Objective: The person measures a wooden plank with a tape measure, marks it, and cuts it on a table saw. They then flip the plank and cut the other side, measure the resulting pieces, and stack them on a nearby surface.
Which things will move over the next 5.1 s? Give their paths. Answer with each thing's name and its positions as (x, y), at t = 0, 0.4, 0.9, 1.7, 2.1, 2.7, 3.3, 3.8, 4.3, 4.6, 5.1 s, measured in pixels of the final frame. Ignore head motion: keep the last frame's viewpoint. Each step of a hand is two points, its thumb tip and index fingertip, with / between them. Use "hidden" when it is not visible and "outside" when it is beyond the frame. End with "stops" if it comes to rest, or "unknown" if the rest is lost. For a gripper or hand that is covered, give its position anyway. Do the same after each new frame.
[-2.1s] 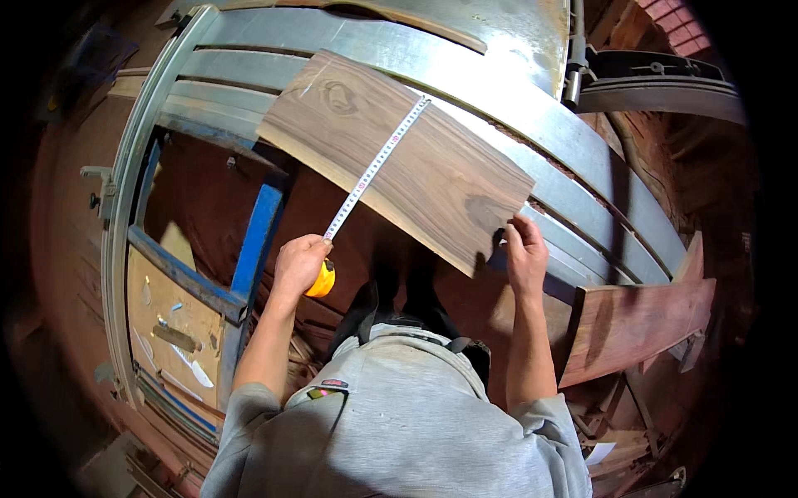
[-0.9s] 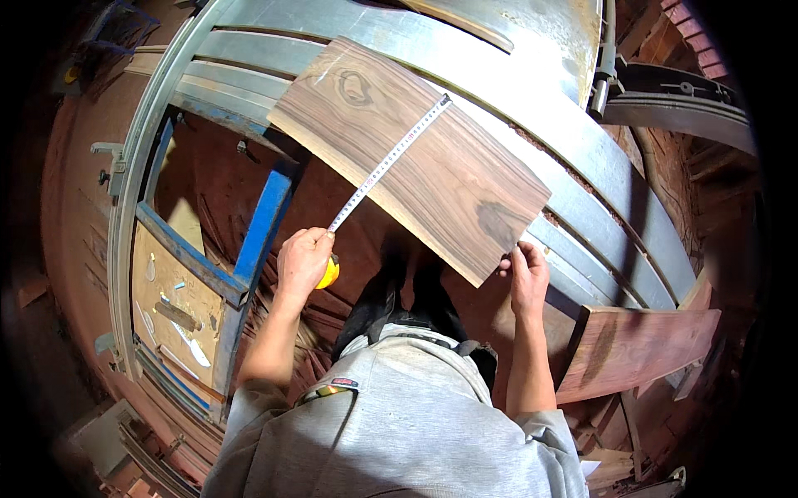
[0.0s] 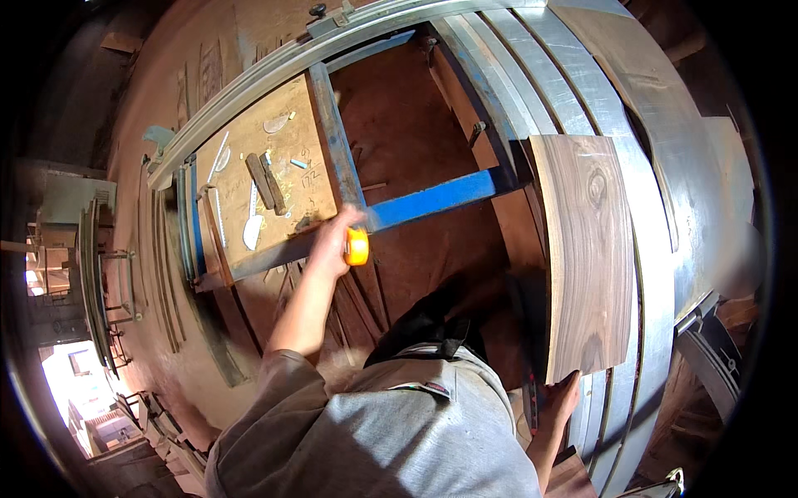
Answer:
brown wooden plank with knots: (589, 255) (585, 255) (578, 249) (580, 257) (584, 263) (578, 260) (576, 255) (553, 284) (563, 328) (564, 382) (502, 492)
yellow tape measure: (357, 247) (300, 219) (294, 200) (305, 206) stops
left hand: (352, 203)/(364, 213) (292, 191)/(290, 201) (306, 193)/(288, 182) (537, 290)/(551, 258) (528, 230)/(527, 204) (545, 137)/(541, 119) (554, 122)/(540, 114) (539, 151)/(534, 144) (601, 276)/(592, 270) (599, 330)/(590, 325) (555, 458)/(550, 450)
right hand: (582, 373)/(566, 375) (576, 368)/(562, 359) (569, 368)/(555, 367) (555, 366)/(541, 371) (553, 369)/(544, 366) (561, 363)/(552, 349) (570, 357)/(558, 340) (548, 377)/(529, 368) (546, 407)/(527, 402) (531, 461)/(525, 450) outside

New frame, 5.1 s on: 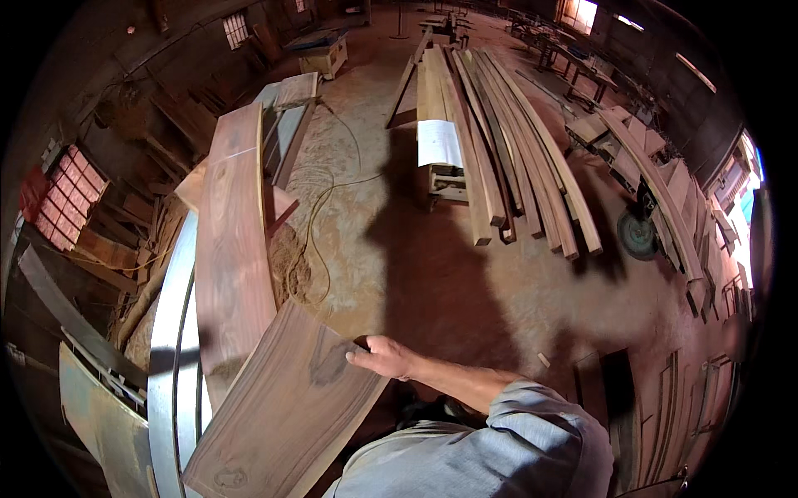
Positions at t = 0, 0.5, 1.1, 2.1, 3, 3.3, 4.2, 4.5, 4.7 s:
brown wooden plank with knots: (284, 411) (300, 317) (278, 250) (261, 204) (241, 179) (236, 178) (239, 168) stops
left hand: (228, 451)/(239, 439) (201, 409)/(207, 402) (184, 361)/(187, 356) (246, 291)/(251, 287) (232, 227)/(238, 224) (238, 219)/(244, 229) (381, 187)/(373, 170) (382, 406)/(381, 414) (415, 466)/(421, 462)
right hand: (345, 358)/(353, 360) (388, 262)/(394, 273) (359, 196)/(355, 199) (282, 150)/(301, 155) (270, 169)/(275, 183) (261, 174)/(278, 180) (335, 310)/(341, 302) (396, 288)/(397, 285) (417, 267)/(418, 259)

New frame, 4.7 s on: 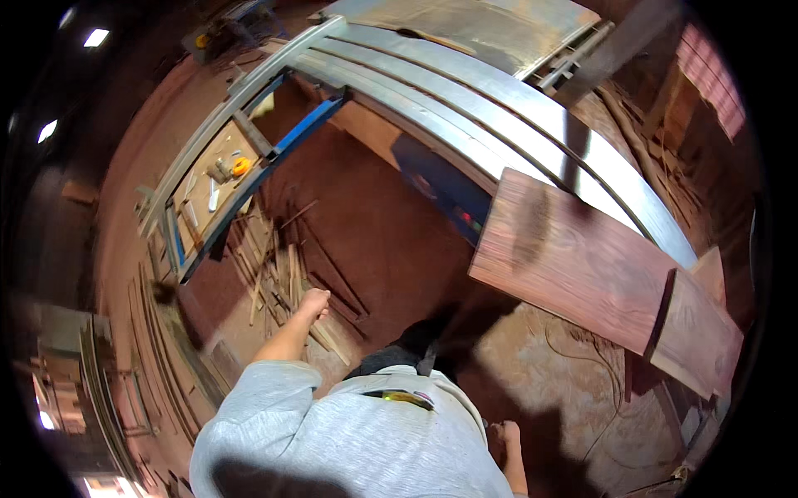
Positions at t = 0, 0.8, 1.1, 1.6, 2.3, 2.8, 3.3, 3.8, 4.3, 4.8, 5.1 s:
brown wooden plank with knots: (693, 334) (693, 334) (693, 334) (693, 334) (693, 334) (693, 334) (696, 316) (698, 340) (687, 378) (670, 450) (641, 484)
yellow tape measure: (241, 166) (233, 172) (219, 181) (253, 150) (601, 313) (655, 281) (680, 269) (710, 362) (716, 397) hidden hidden
left hand: (332, 294)/(332, 298) (243, 186)/(235, 182) (229, 187)/(221, 188) (258, 145)/(262, 153) (600, 246)/(605, 263) (650, 242)/(645, 225) (648, 231)/(640, 225) (643, 317)/(633, 310) (651, 362)/(648, 353) (653, 424)/(654, 408) (646, 450)/(643, 441)
right hand: (491, 424)/(496, 429) (459, 360)/(454, 371) (452, 363)/(445, 373) (458, 370)/(449, 374) (544, 398)/(535, 395) (625, 394)/(621, 389) (660, 332)/(646, 339) (674, 356)/(659, 352) (662, 403)/(650, 403) (640, 483)/(635, 478) outside

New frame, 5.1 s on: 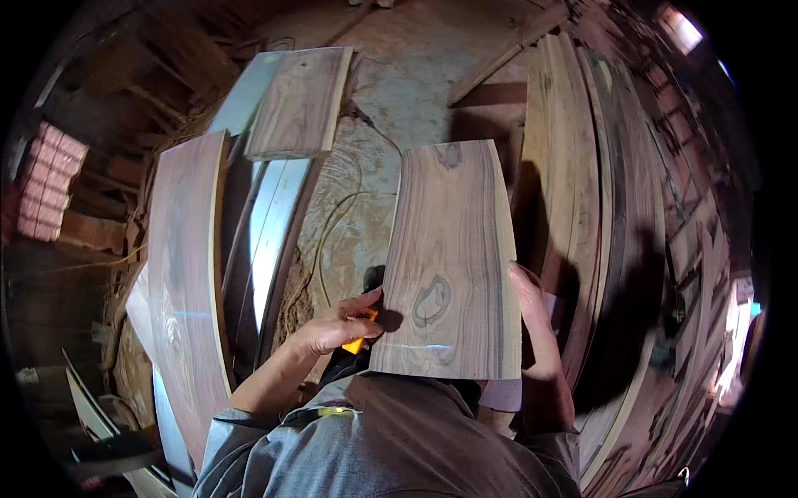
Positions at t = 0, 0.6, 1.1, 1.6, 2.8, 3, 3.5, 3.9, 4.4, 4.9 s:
brown wooden plank with knots: (446, 259) (432, 242) (453, 194) (446, 145) (450, 39) (458, 26) (481, 5) (501, 19) (471, 35) (432, 40)
yellow tape measure: (358, 334) (351, 246) (324, 112) hidden hidden hidden hidden outside outside outside
left hand: (375, 333)/(375, 298) (380, 257)/(387, 254) (354, 160)/(348, 146) (242, 124)/(221, 128) (306, 46)/(290, 52) (326, 23)/(316, 31) outside outside outside (539, 10)/(541, 16)
right hand: (507, 266)/(499, 267) (481, 243)/(469, 251) (484, 187)/(483, 195) (467, 129)/(467, 135) (460, 35)/(459, 43) (467, 23)/(466, 31) (491, 7)/(488, 12) (502, 22)/(504, 29) (466, 38)/(467, 45) (420, 27)/(416, 33)

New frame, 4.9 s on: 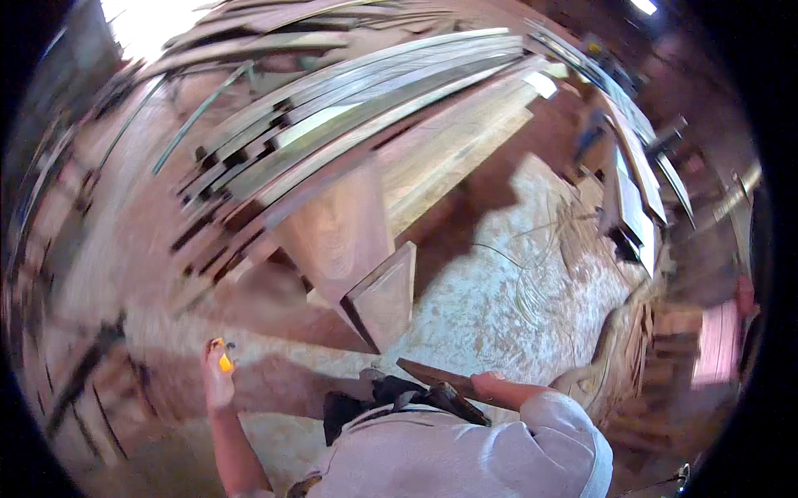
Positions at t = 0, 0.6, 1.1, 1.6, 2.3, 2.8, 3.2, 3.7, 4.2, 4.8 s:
brown wooden plank with knots: (446, 380) (423, 414) (414, 408) (433, 398) (436, 389) (374, 402) (269, 435) outside hidden hidden
yellow tape measure: (224, 359) (215, 242) (209, 233) (205, 246) (205, 246) (205, 246) (205, 246) (205, 246) hidden hidden
left hand: (217, 347)/(217, 339) (221, 252)/(207, 227) (217, 246)/(200, 225) (194, 316)/(177, 305) (285, 435)/(285, 435) (304, 437)/(299, 433) (291, 448)/(302, 444) outside outside unknown
right hand: (472, 392)/(477, 384) (432, 452)/(436, 453) (421, 449)/(428, 450) (443, 431)/(447, 434) (459, 412)/(466, 407) (418, 413)/(424, 397) (311, 443)/(296, 430) outside unknown

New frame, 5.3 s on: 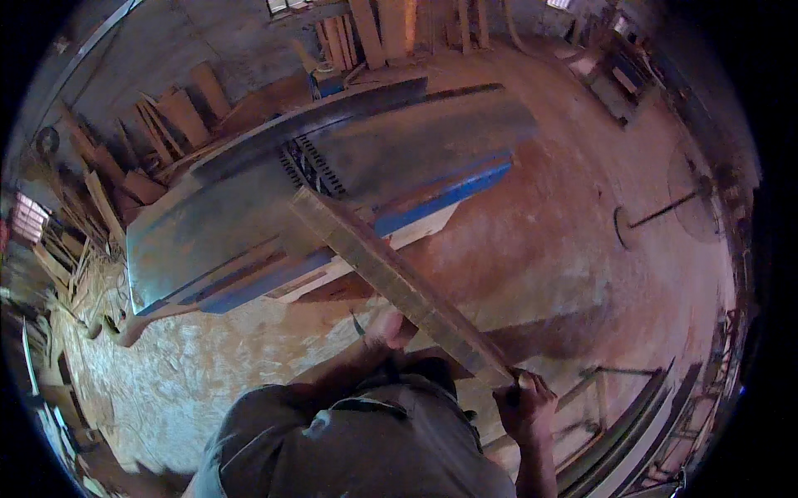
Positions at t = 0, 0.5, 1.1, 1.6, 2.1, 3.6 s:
brown wooden plank with knots: (399, 284) (462, 133) (400, 86) (380, 88) (381, 90) (488, 38)
left hand: (417, 302)/(427, 298) (445, 182)/(457, 182) (389, 120)/(403, 117) (366, 107)/(376, 108) (374, 96)/(377, 102) (512, 86)/(474, 35)
right hand: (501, 393)/(515, 371) (555, 220)/(557, 193) (476, 93)/(470, 80) (438, 69)/(428, 61) (439, 75)/(427, 62) (563, 212)/(560, 212)

